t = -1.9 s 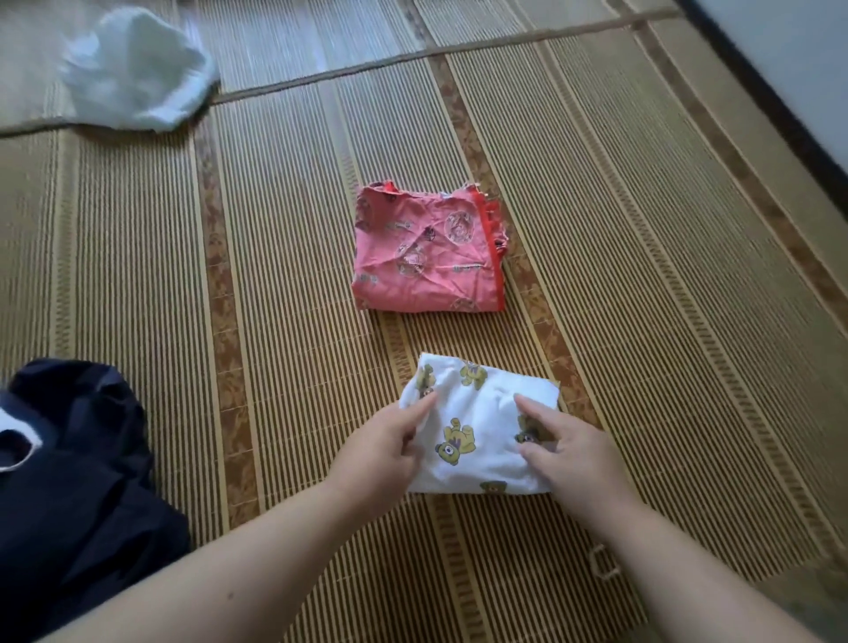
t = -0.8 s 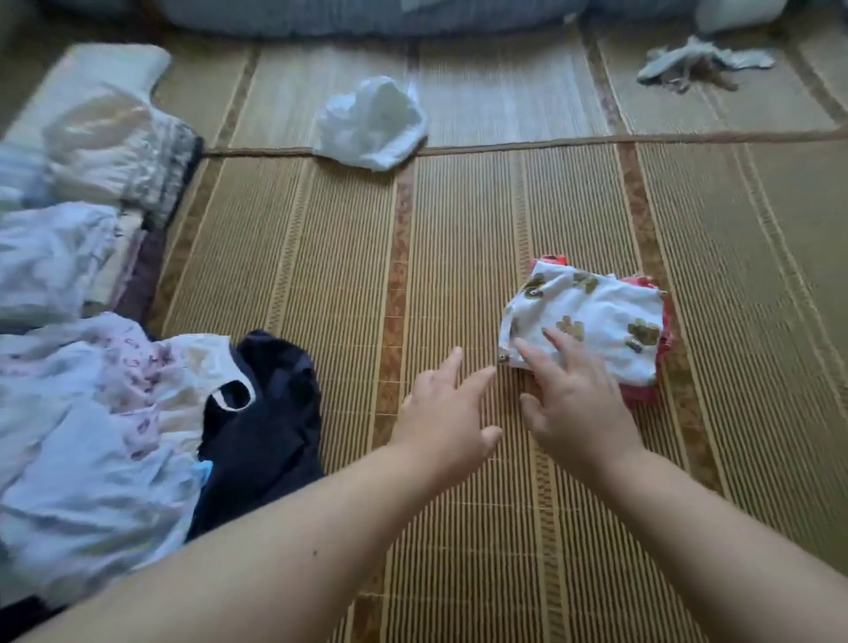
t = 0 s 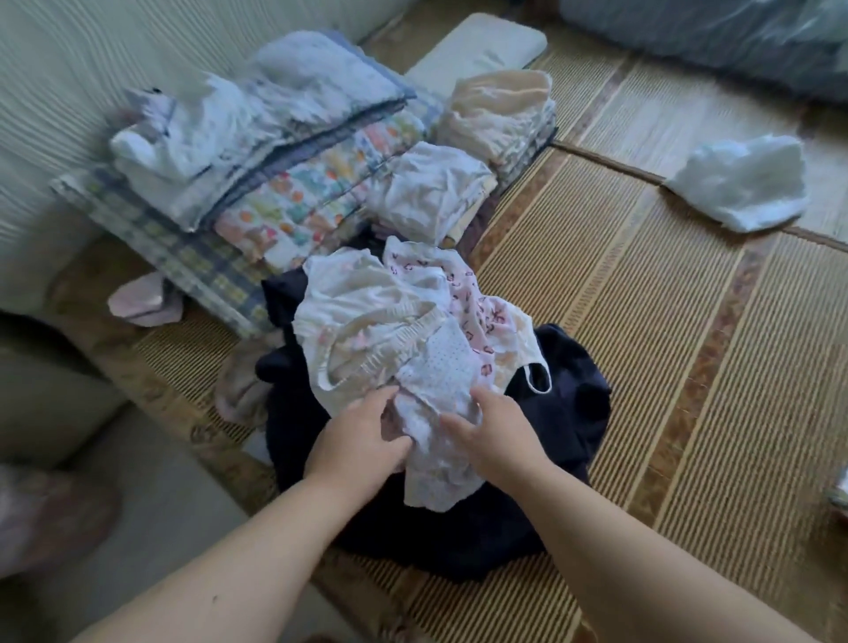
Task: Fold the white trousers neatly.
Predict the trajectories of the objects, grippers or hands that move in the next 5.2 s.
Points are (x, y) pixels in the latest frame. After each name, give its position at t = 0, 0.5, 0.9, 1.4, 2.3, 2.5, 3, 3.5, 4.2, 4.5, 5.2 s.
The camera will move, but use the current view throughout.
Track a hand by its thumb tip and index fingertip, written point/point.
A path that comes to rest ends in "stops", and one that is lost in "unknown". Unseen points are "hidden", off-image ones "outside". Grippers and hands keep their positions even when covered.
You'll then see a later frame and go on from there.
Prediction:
white trousers with faint print: (364, 325) (375, 310) (498, 302) hidden hidden hidden hidden hidden outside outside (721, 557)
left hand: (411, 433)/(397, 379) (370, 351)/(361, 363) (758, 187)/(787, 176) unknown
right hand: (439, 413)/(456, 412) (479, 391)/(481, 376) (617, 274)/(615, 197) unknown

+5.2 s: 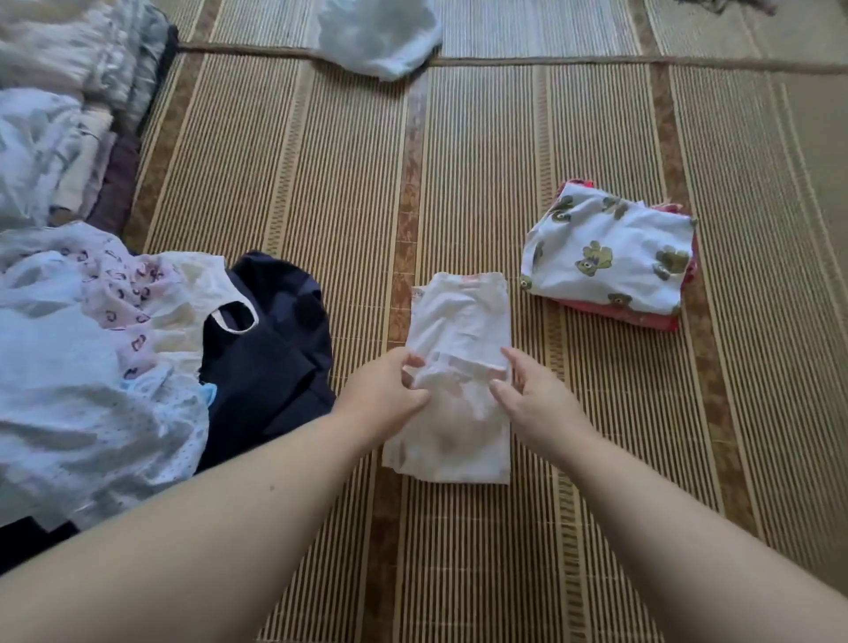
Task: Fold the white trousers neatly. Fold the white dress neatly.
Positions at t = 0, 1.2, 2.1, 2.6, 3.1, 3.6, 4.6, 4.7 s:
white trousers with faint print: (454, 384) (442, 416) (496, 402) (616, 339) (622, 229) (618, 221) stops
white polka-dot ruffled dress: (80, 418) (80, 418) (80, 418) (80, 418) (80, 418) (80, 418) (72, 383) (27, 380)
left hand: (430, 389)/(427, 363) (401, 386)/(410, 401) (460, 396)/(398, 370) (558, 342)/(555, 263) (591, 255)/(575, 221) (571, 275)/(538, 191) outside outside
right hand: (490, 378)/(497, 343) (482, 366)/(474, 361) (503, 405)/(511, 356) (629, 360)/(637, 308) (638, 258)/(667, 222) (597, 291)/(618, 219) (2, 374)/(8, 395) outside

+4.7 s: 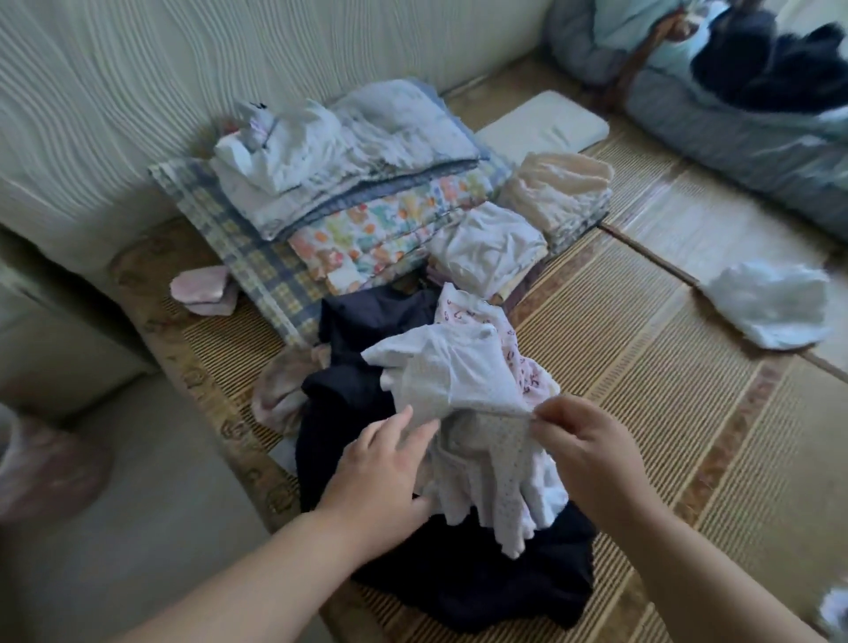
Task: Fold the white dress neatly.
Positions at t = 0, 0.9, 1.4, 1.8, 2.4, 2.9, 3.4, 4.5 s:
white polka-dot ruffled dress: (474, 418) hidden hidden outside hidden hidden hidden outside

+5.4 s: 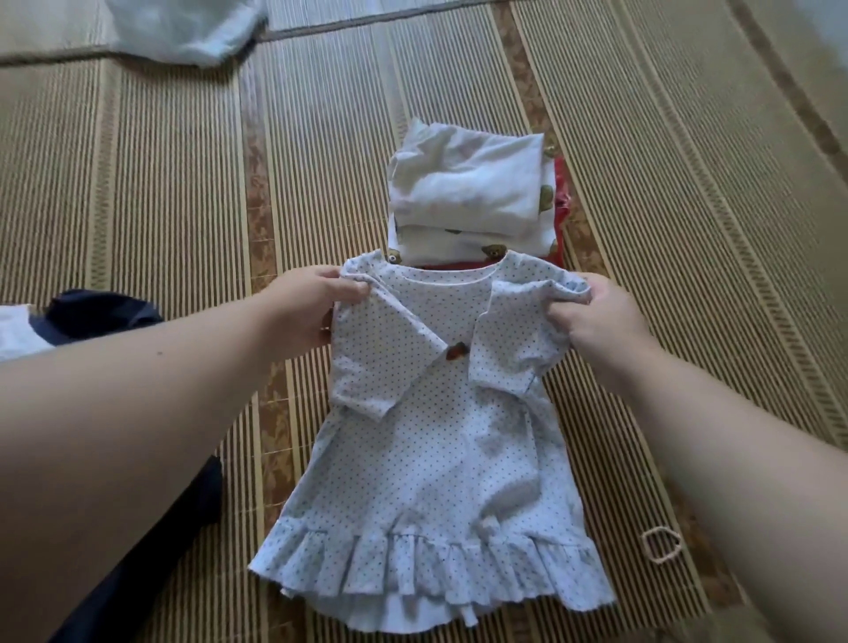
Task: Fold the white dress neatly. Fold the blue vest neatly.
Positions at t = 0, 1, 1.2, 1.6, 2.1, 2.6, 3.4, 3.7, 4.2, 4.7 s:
white polka-dot ruffled dress: (437, 437) (445, 438) (470, 448) (479, 452) (470, 479) (451, 417) (498, 314) (492, 157) (470, 185) (470, 184)
left hand: (368, 295)/(375, 294) (367, 587)/(408, 547) outside/(520, 588) (377, 548)/(436, 508) (422, 517)/(421, 528) (408, 402)/(378, 411) (437, 324)/(467, 263) (437, 155)/(457, 97) (451, 219)/(391, 127) (213, 385)/(167, 271)
right hand: (544, 308)/(540, 288) (530, 418)/(527, 406) (534, 422)/(532, 378) outside/(467, 564) (541, 503)/(552, 549) (486, 414)/(510, 413) (547, 329)/(543, 249) (532, 162)/(552, 81) (488, 210)/(532, 122) (191, 402)/(155, 248)

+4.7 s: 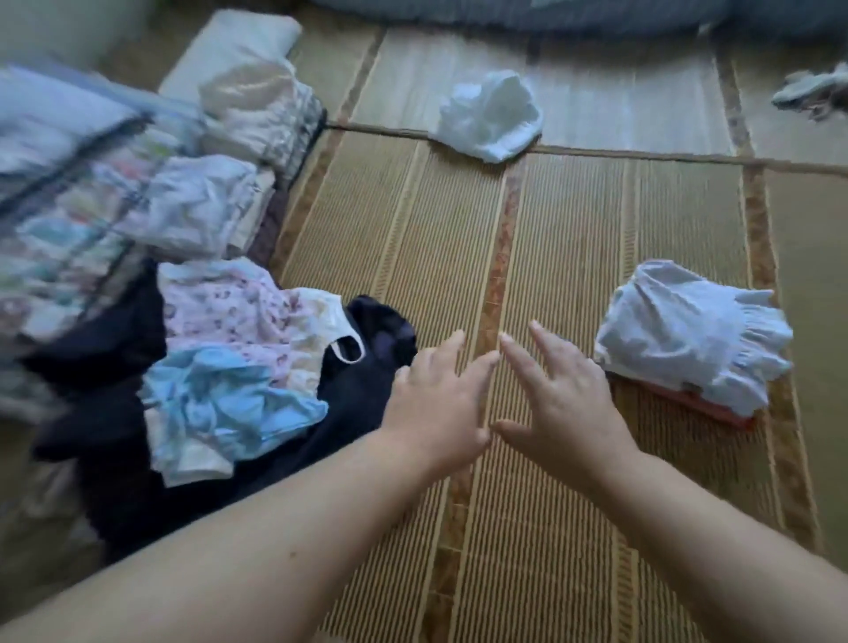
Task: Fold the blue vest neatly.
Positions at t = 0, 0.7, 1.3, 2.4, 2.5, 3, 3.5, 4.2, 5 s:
light blue vest: (225, 400) (273, 391) (509, 396) (558, 470) (557, 471) (614, 481) (678, 436) (604, 522) (572, 492)
left hand: (497, 420)/(494, 338) (220, 446)/(194, 394) (379, 387)/(376, 402) (511, 509)/(523, 486) (510, 487)/(509, 482) (570, 445)/(589, 436) (593, 330)/(637, 353) (587, 586)/(543, 570) (554, 421)/(545, 391)
right hand: (486, 427)/(502, 328) (243, 378)/(249, 381) (525, 340)/(505, 355) (604, 547)/(608, 533) (615, 545)/(614, 546) (779, 510)/(796, 484) outside outside (753, 514)/(765, 500)

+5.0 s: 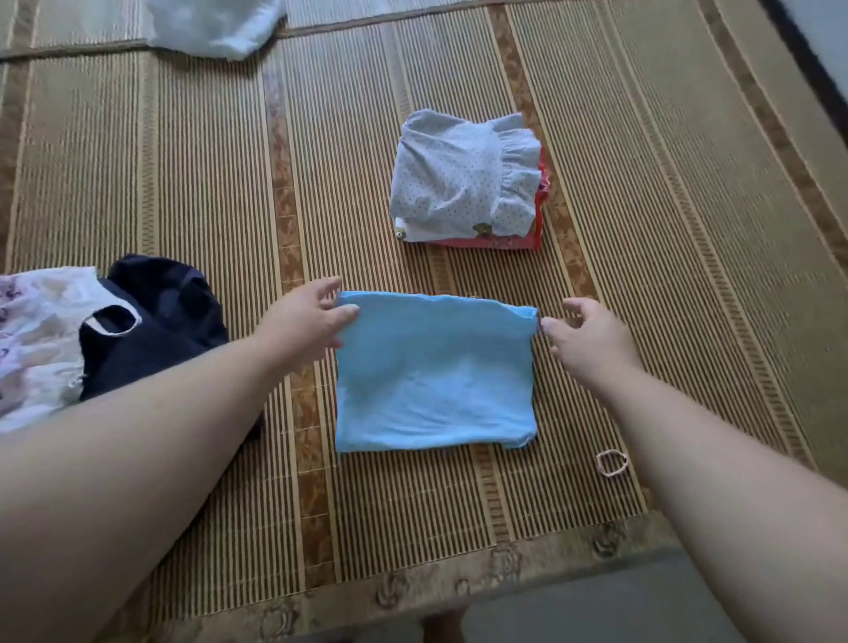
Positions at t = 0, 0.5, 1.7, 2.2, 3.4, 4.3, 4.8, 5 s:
light blue vest: (436, 371) (433, 370) (432, 396) (421, 417) (479, 410) (516, 288) (469, 163) (467, 159)
left hand: (356, 302)/(346, 280) (356, 464)/(370, 438) (347, 340)/(351, 344) (363, 418)/(362, 394) (453, 395)/(448, 371) (467, 291)/(491, 275) (446, 187)/(430, 124) (444, 185)/(407, 124)
right hand: (544, 312)/(556, 299) (517, 458)/(520, 452) (521, 346)/(507, 343) (480, 423)/(479, 388) (543, 375)/(545, 384) (538, 286)/(530, 264) (483, 170)/(492, 135) (498, 157)/(519, 121)

